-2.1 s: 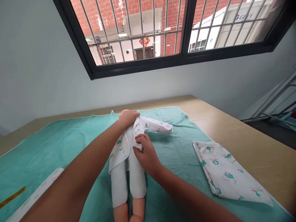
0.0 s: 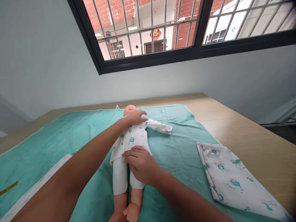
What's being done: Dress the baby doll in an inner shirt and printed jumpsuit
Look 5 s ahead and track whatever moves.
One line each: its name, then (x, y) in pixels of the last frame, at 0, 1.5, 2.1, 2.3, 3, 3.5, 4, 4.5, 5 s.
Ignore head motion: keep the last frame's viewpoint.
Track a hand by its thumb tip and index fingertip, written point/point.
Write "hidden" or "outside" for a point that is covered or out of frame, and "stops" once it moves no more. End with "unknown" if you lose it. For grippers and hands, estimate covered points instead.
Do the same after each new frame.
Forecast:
white printed baby shirt: (133, 137) (128, 131) (130, 132) (132, 131) (126, 134) (125, 132) stops
left hand: (147, 120)/(147, 117) (119, 150)/(120, 152) (121, 147)/(122, 141) (125, 154)/(126, 141) (103, 140)/(103, 136) (122, 156)/(127, 156) (120, 158)/(126, 159) (168, 180)/(182, 188) (187, 211)/(200, 213)
right hand: (132, 160)/(124, 164) (134, 151)/(129, 149) (144, 137)/(144, 139) (152, 134)/(153, 134) (141, 142)/(137, 138) (234, 169)/(230, 161) (215, 154)/(221, 154) (214, 158)/(209, 146) (221, 161)/(216, 152)

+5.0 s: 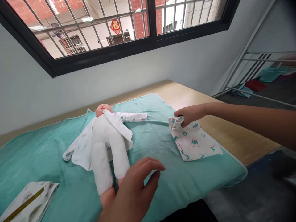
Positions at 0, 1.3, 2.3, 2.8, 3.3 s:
white baby pants with teal print: (193, 139) (110, 158) (110, 163) stops
left hand: (158, 174)/(167, 171) (64, 186)/(66, 175) unknown
right hand: (183, 128)/(180, 123) (93, 142)/(91, 137) unknown

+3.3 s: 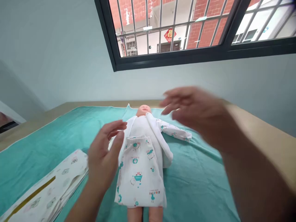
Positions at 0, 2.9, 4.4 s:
left hand: (118, 136)/(119, 125) (130, 140)/(131, 138) (134, 144)/(135, 137)

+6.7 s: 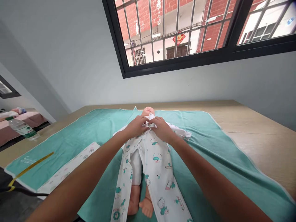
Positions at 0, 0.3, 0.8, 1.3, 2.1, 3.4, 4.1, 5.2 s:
white baby pants with teal print: (149, 159) (149, 162) (151, 159) (149, 156) (143, 152) (140, 146) (142, 145) (129, 178)
left hand: (149, 128)/(149, 125) (152, 131)/(149, 127) (148, 118)/(142, 116) (155, 125)/(153, 127) (149, 116)/(144, 129) (147, 116)/(152, 120) (145, 119)/(150, 125) (134, 171)/(134, 164)
right hand: (152, 127)/(149, 125) (152, 129)/(150, 126) (156, 117)/(154, 117) (151, 121)/(145, 125) (154, 121)/(148, 121) (149, 132)/(140, 129) (150, 131)/(142, 129) (133, 177)/(123, 165)

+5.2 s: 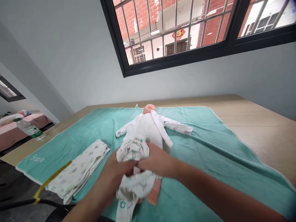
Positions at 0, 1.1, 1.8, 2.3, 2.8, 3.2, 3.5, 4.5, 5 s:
white baby pants with teal print: (135, 168) (155, 186) (153, 180) (156, 179) (144, 191) (144, 191) (143, 185) (140, 177) (140, 171)
left hand: (139, 161)/(138, 156) (154, 192)/(161, 166) (152, 177)/(159, 161) (153, 180)/(156, 169) (141, 181)/(145, 173) (129, 199)/(123, 212) (131, 177)/(133, 163) (144, 161)/(145, 163) (139, 141)/(146, 142)
right hand: (138, 167)/(128, 156) (158, 195)/(160, 161) (159, 183)/(162, 161) (175, 181)/(164, 161) (150, 170)/(151, 167) (139, 177)/(143, 169) (145, 160)/(143, 157) (142, 154)/(144, 155) (140, 157)/(139, 156)

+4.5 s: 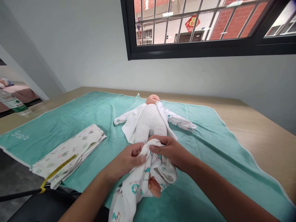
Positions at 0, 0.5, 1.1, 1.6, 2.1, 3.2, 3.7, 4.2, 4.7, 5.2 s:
white baby pants with teal print: (143, 174) (143, 168) (151, 176) (151, 173) (149, 173) (148, 171) (151, 175) (148, 167) (148, 167) (144, 165)
left hand: (150, 158)/(149, 159) (146, 134)/(151, 136) (150, 155)/(154, 150) (152, 160)/(154, 145) (147, 155)/(153, 144) (144, 145)/(150, 143) (151, 165)/(153, 160) (145, 144)/(148, 141) (147, 165)/(149, 149) (139, 155)/(145, 155)
right hand: (148, 149)/(149, 150) (147, 153)/(142, 151) (149, 152)/(146, 146) (149, 148)/(145, 144) (146, 151)/(145, 147) (146, 148)/(141, 145) (147, 152)/(143, 149) (147, 158)/(139, 156) (145, 154)/(139, 149) (142, 162)/(139, 152)

